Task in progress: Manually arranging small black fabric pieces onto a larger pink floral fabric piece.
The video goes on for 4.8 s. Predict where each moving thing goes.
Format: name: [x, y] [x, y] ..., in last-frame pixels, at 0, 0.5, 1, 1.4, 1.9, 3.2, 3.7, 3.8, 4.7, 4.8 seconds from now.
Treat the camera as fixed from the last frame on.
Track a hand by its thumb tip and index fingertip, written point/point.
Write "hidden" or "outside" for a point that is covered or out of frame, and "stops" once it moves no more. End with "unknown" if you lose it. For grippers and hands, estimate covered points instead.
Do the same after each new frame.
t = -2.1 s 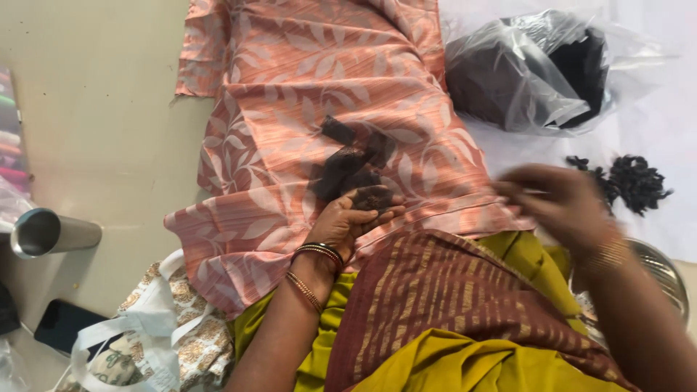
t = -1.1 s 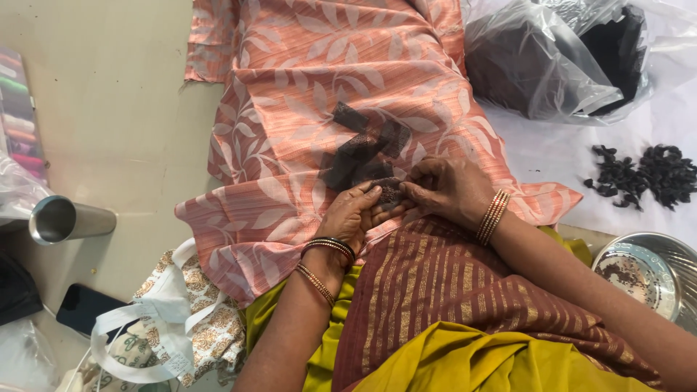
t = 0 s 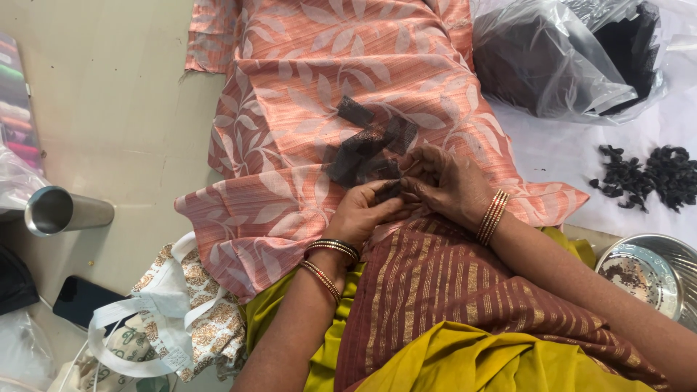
small sheer black fabric piece: [390, 189] [390, 189] [389, 185] [389, 185] [394, 182] [398, 182] [400, 177] [400, 178] [393, 190] [396, 190]
left hand: [401, 201]/[412, 186] [398, 199]/[409, 186] [390, 197]/[397, 180] [385, 189]/[386, 185] [393, 193]/[395, 178] [390, 186]/[393, 181] [399, 191]/[398, 176] [400, 192]/[398, 178] [391, 190]/[384, 187] [392, 193]/[385, 189]
right hand: [405, 185]/[405, 170] [411, 190]/[403, 172] [411, 180]/[409, 169] [408, 188]/[405, 181] [409, 188]/[408, 178] [409, 181]/[408, 174] [404, 186]/[407, 177] [406, 184]/[406, 173] [405, 196]/[394, 181] [405, 195]/[397, 179]

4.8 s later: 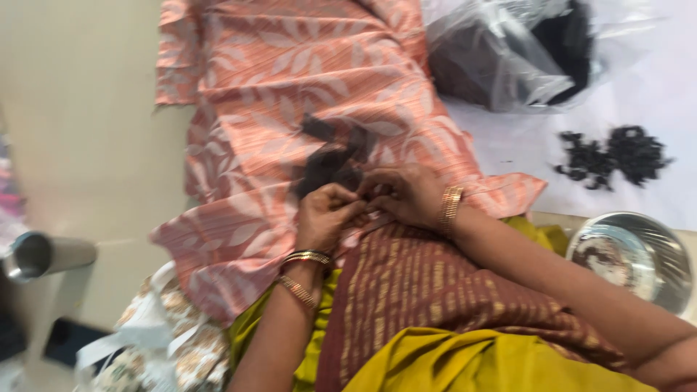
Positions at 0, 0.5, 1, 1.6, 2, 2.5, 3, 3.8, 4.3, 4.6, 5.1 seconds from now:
small sheer black fabric piece: [365, 200] [365, 198] [363, 200] [396, 208] [403, 210] [395, 208] [397, 215] [406, 211] [405, 212] [400, 208] [397, 210]
left hand: [362, 203]/[356, 200] [362, 208]/[359, 201] [367, 209]/[358, 203] [392, 212]/[386, 211] [395, 214]/[392, 216] [395, 212]/[387, 201] [399, 218]/[390, 209] [392, 222]/[398, 200] [394, 213]/[400, 210] [391, 209]/[398, 207] [389, 206]/[398, 205]
right hand: [373, 204]/[364, 190] [373, 203]/[368, 195] [394, 233]/[357, 191] [403, 218]/[410, 209] [409, 211]/[414, 220] [403, 212]/[399, 196] [403, 221]/[399, 201] [417, 205]/[418, 196] [410, 209]/[416, 199] [403, 216]/[404, 195] [403, 211]/[402, 201]

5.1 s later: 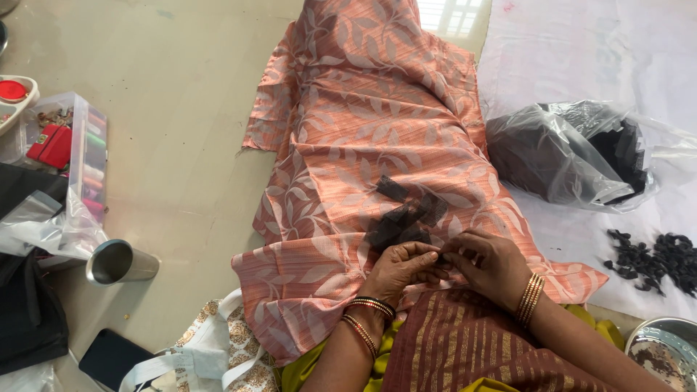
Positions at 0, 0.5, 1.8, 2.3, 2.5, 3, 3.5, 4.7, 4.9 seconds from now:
small sheer black fabric piece: [441, 257] [437, 254] [433, 253] [445, 262] [450, 264] [434, 255] [451, 267] [441, 265] [430, 260]
left hand: [433, 254]/[440, 254] [430, 253]/[430, 249] [429, 252]/[426, 251] [441, 264]/[439, 260] [444, 270]/[442, 267] [427, 251]/[425, 252] [446, 271]/[444, 268] [433, 267]/[434, 263] [425, 260]/[427, 260]
right hand: [449, 258]/[447, 249] [447, 267]/[440, 247] [457, 274]/[438, 243] [451, 266]/[447, 273] [458, 260]/[467, 274] [450, 273]/[441, 240] [459, 289]/[462, 281] [447, 260]/[458, 274] [439, 260]/[446, 269]

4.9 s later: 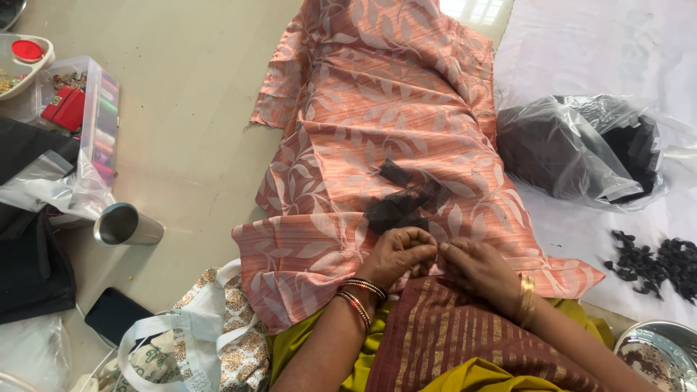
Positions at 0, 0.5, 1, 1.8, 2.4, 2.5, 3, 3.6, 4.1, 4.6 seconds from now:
left hand: [434, 249]/[435, 250] [430, 245]/[431, 248] [436, 247]/[439, 247] [428, 241]/[426, 242] [428, 237]/[430, 240] [426, 236]/[429, 240] [427, 247]/[429, 246] [422, 244]/[422, 241] [431, 244]/[432, 249] [437, 247]/[433, 241]
right hand: [448, 250]/[453, 260] [444, 261]/[443, 241] [446, 247]/[442, 254] [443, 258]/[444, 247] [441, 242]/[446, 230] [442, 247]/[442, 214] [437, 263]/[411, 226] [437, 268]/[417, 229] [446, 263]/[431, 239] [444, 248]/[447, 224]

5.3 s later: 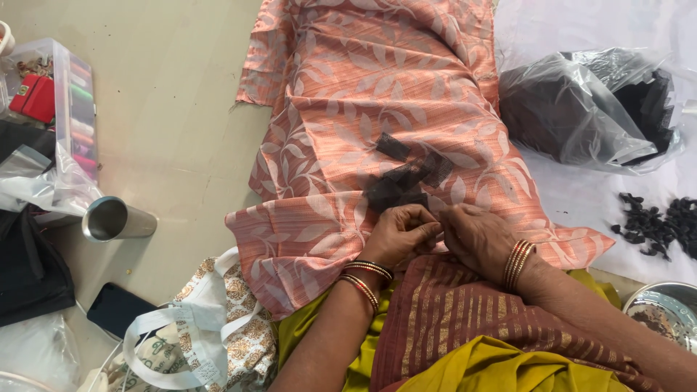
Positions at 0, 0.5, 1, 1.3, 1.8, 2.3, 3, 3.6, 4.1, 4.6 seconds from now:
small sheer black fabric piece: [442, 226] [447, 223] [425, 208] [429, 210] [439, 213] [445, 216] [595, 215] hidden hidden hidden
left hand: [438, 224]/[436, 229] [443, 227]/[440, 217] [422, 209]/[427, 212] [428, 213]/[431, 217] [432, 220]/[434, 214] [438, 218]/[440, 213] [396, 200]/[405, 193] [376, 190]/[388, 188] [385, 195]/[396, 193] [383, 194]/[393, 193]
right hand: [445, 235]/[448, 220] [454, 224]/[454, 205] [443, 228]/[435, 197] [448, 232]/[436, 200] [437, 227]/[448, 228] [448, 217]/[452, 228] [601, 220]/[589, 233] [646, 252]/[647, 255] [549, 217]/[544, 210] [542, 220]/[545, 211]

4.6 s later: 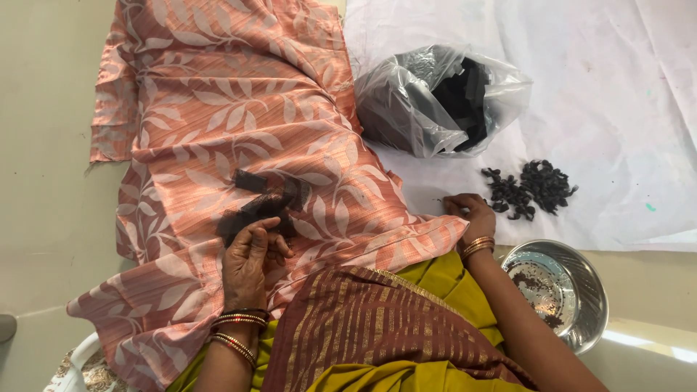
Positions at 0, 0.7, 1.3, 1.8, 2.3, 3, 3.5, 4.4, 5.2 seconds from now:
left hand: [261, 230]/[278, 222] [258, 228]/[277, 222] [243, 232]/[266, 219] [247, 232]/[271, 222] [242, 228]/[264, 220] [249, 224]/[273, 220] [249, 225]/[272, 220] [245, 224]/[269, 214] [203, 243]/[206, 218]
right hand: [447, 208]/[448, 198] [468, 188]/[467, 190] [315, 228]/[311, 219] [367, 206]/[367, 198] [336, 219]/[327, 200] [455, 201]/[472, 193] [449, 198]/[461, 191] [464, 206]/[453, 197] [295, 231]/[290, 222]

